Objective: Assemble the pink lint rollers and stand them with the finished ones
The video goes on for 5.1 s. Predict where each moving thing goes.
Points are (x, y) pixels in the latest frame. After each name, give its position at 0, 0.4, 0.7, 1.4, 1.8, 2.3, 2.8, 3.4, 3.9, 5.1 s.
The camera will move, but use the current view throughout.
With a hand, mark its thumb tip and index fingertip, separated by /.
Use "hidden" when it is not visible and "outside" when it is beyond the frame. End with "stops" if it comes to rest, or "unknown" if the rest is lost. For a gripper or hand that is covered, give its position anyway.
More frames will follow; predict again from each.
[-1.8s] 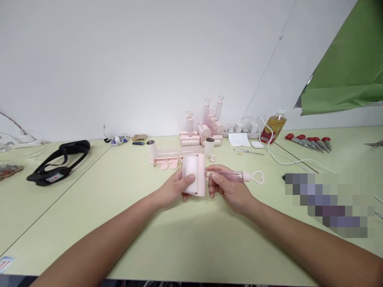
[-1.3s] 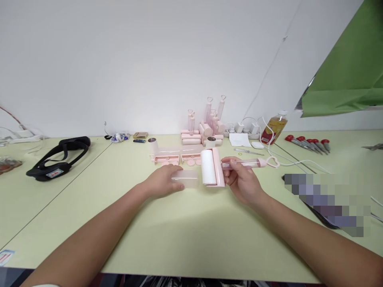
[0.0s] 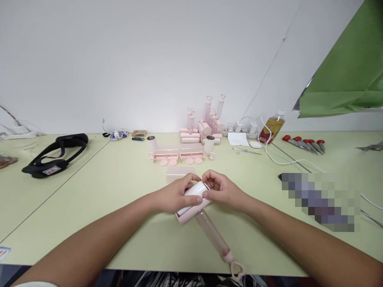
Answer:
white adhesive paper roll: (195, 192) (198, 194) (194, 189) (192, 180) (192, 181) (191, 180) (189, 177) (190, 171) (192, 172) (214, 164)
pink heart-shaped loop cap: (235, 269) (233, 277) (232, 277) (236, 276) stops
round pink end cap: hidden hidden hidden (207, 179) (205, 182) (205, 181) (201, 182) (203, 191) (203, 191) (200, 190)
round pink end cap: hidden hidden hidden hidden hidden hidden (174, 173) (175, 170) (176, 172) (178, 181)
left hand: (203, 202)/(203, 186) (204, 202)/(206, 188) (203, 189)/(199, 183) (196, 182)/(194, 176) (194, 180)/(190, 172) (190, 186)/(190, 170) (181, 180)/(177, 171) (185, 176)/(173, 168) (186, 174)/(174, 169) (178, 180)/(177, 178)
right hand: (203, 194)/(205, 185) (204, 199)/(209, 187) (200, 187)/(212, 187) (208, 184)/(199, 174) (205, 185)/(200, 180) (206, 184)/(200, 178) (206, 182)/(198, 176) (202, 177)/(201, 169) (205, 172)/(205, 165) (200, 194)/(204, 192)

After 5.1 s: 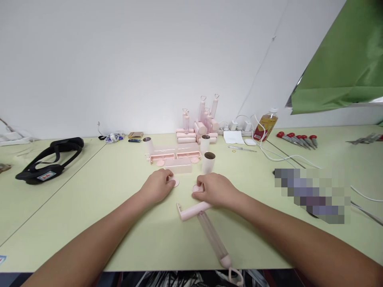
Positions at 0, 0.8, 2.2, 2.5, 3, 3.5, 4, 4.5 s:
pink roller head frame: (194, 210) (194, 210) (181, 183) (181, 191) (181, 197) (186, 197) (189, 197) (190, 200)
translucent pink handle tube: (212, 234) (212, 234) (198, 193) (198, 196) (199, 200) (203, 200) (204, 198) (206, 196)
left hand: (175, 180)/(174, 179) (186, 190)/(185, 194) (180, 190)/(169, 196) (182, 188)/(187, 185) (185, 196)/(185, 201) (189, 200)/(184, 210) (190, 200)/(186, 210) (194, 204)/(187, 212)
right hand: (196, 193)/(201, 191) (197, 186)/(190, 189) (198, 205)/(196, 202) (200, 211)/(196, 205) (200, 216)/(202, 210) (208, 217)/(207, 210) (211, 215)/(199, 208) (212, 214)/(197, 207)

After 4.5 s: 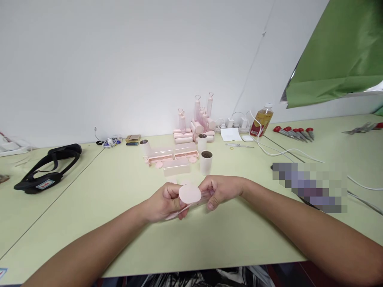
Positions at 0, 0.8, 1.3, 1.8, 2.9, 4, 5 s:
pink roller head frame: (188, 200) (174, 171) (181, 177) (184, 174) (179, 177) stops
translucent pink handle tube: (205, 195) (195, 207) (186, 232) (186, 226) (184, 184) (183, 192) (168, 185)
pink heart-shaped loop cap: hidden hidden hidden hidden hidden (196, 192) (207, 169)
left hand: (192, 204)/(186, 213) (170, 172)/(169, 174) (176, 175)/(176, 176) (175, 175)/(182, 170) (177, 184)/(178, 180) (187, 196)/(185, 194) (173, 178)/(170, 175)
right hand: (212, 213)/(196, 207) (202, 213)/(198, 210) (195, 223)/(191, 223) (192, 223)/(191, 221) (192, 187)/(196, 193) (191, 196)/(199, 205) (205, 171)/(214, 176)

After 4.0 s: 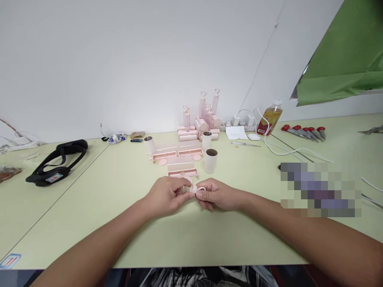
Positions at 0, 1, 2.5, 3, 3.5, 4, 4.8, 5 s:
white adhesive paper roll: (210, 161) (204, 156) stops
translucent pink handle tube: (186, 190) (172, 182) (204, 166) stops
pink heart-shaped loop cap: (199, 190) (211, 167) hidden (209, 169) stops
left hand: (191, 194)/(189, 192) (177, 176)/(174, 172) (167, 164)/(163, 172) (167, 163)/(163, 172) (169, 165)/(166, 173) stops
right hand: (195, 193)/(203, 203) (209, 169)/(218, 174) (203, 170)/(208, 162) (219, 153)/(220, 151) (214, 161)/(216, 150) (214, 162)/(217, 150) stops

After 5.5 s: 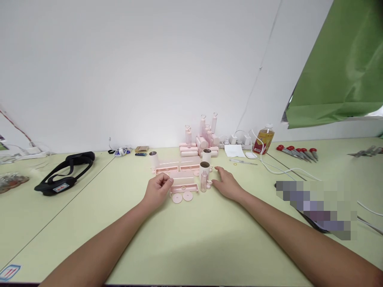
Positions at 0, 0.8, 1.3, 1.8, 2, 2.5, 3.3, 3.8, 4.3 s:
right hand: (214, 181)/(215, 168) (213, 181)/(213, 169) (212, 181)/(213, 170) (215, 179)/(215, 167) (215, 179)/(215, 167) (215, 180)/(214, 168) (216, 180)/(214, 167) (218, 178)/(215, 166) (214, 176)/(208, 165)

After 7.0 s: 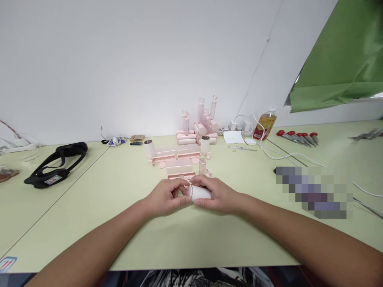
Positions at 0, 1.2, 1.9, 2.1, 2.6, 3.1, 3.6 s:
white adhesive paper roll: (200, 193) (202, 204) (182, 185) (176, 179) (168, 170) (173, 175) (177, 178)
round pink end cap: (186, 184) (186, 184) (186, 184) (186, 184) (187, 188) (195, 192) (196, 184)
left hand: (189, 200)/(190, 190) (193, 209)/(198, 187) (180, 197)/(187, 181) (180, 190)/(180, 178) (175, 180)/(169, 175) (179, 187)/(174, 177) (181, 191)/(180, 175)
right hand: (197, 205)/(188, 185) (195, 205)/(190, 174) (202, 209)/(193, 169) (196, 200)/(186, 178) (194, 205)/(185, 189) (196, 198)/(191, 196) (197, 193)/(197, 187)

